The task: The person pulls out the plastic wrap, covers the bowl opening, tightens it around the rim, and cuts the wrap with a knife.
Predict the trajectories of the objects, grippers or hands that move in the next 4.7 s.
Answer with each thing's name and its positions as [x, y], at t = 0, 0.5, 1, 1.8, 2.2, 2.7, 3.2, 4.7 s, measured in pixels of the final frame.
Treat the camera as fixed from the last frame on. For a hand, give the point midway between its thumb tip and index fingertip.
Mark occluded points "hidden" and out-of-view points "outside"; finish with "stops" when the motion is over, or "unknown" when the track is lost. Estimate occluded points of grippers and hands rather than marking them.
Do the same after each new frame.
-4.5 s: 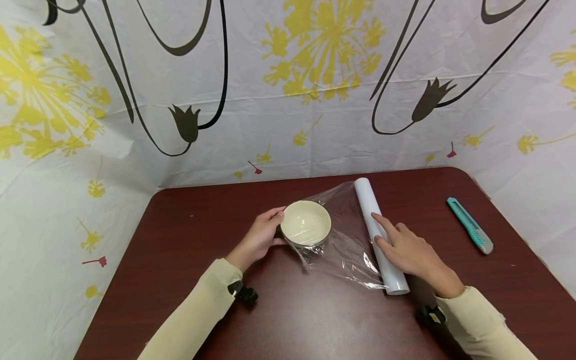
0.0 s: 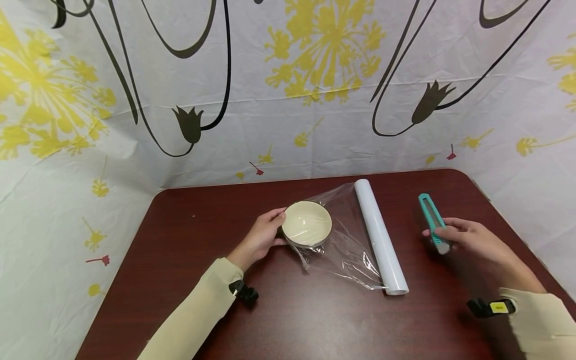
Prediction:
teal utility knife: [434, 223] [415, 224] [410, 225] [406, 222] [399, 214] [377, 204] [363, 203] [360, 210]
left hand: [293, 211] [292, 211] [292, 211] [292, 209] [299, 194] [320, 184] [334, 182] unknown
right hand: [439, 226] [424, 229] [417, 228] [415, 225] [405, 210] [378, 200] [366, 201] [364, 209]

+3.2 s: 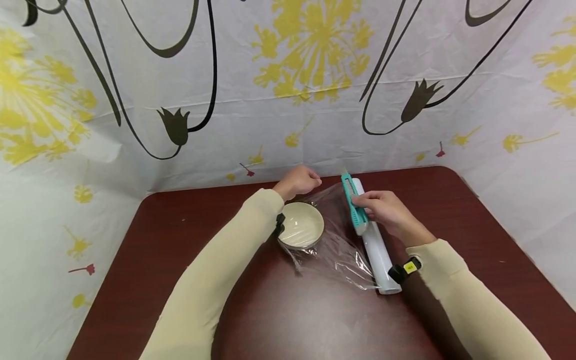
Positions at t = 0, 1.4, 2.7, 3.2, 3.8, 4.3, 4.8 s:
teal utility knife: [355, 203] [352, 210] [352, 209] [352, 211] [352, 217] [354, 221] [357, 229]
right hand: [357, 201] [356, 208] [356, 207] [357, 210] [358, 216] [361, 220] [361, 226]

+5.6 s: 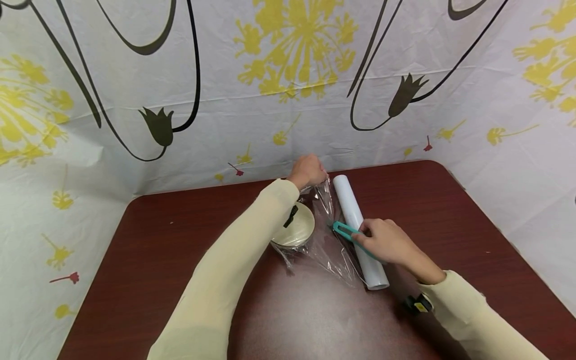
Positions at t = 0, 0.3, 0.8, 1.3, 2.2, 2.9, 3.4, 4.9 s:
teal utility knife: [354, 237] [357, 242] [366, 257] [376, 275] [390, 294] [405, 301] [408, 279] [392, 213]
left hand: [327, 177] [328, 177] [328, 176] [329, 176] [326, 176] [311, 178] [298, 179] [272, 220]
right hand: [362, 239] [367, 246] [376, 261] [388, 278] [404, 293] [419, 301] [412, 276] [395, 212]

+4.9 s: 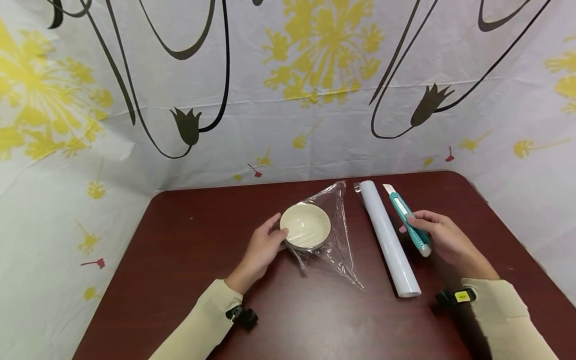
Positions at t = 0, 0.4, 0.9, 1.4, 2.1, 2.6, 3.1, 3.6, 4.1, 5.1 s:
teal utility knife: [409, 222] [411, 218] [412, 217] [414, 218] [413, 216] [413, 220] [422, 222] [434, 228] [437, 230] [438, 232]
right hand: [413, 221] [414, 212] [416, 209] [420, 206] [421, 205] [420, 210] [433, 215] [445, 225] [449, 227] [448, 221]

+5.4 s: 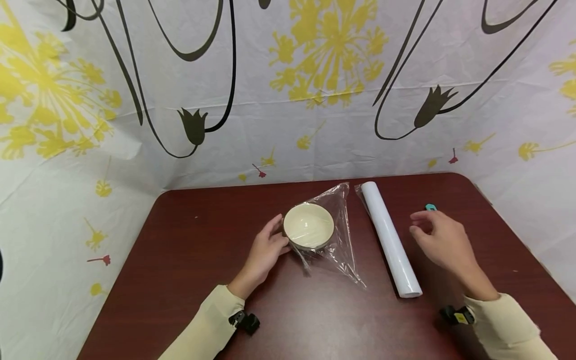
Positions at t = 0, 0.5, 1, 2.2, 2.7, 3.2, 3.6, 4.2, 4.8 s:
clear sheet of plastic wrap: [335, 235] [335, 235] [329, 230] [322, 226] [322, 226] [322, 225] [322, 224] [322, 224] [317, 226]
right hand: [416, 222] [353, 248] [340, 252] [341, 243] [343, 238] [337, 238] [336, 237] [344, 228] [338, 206]

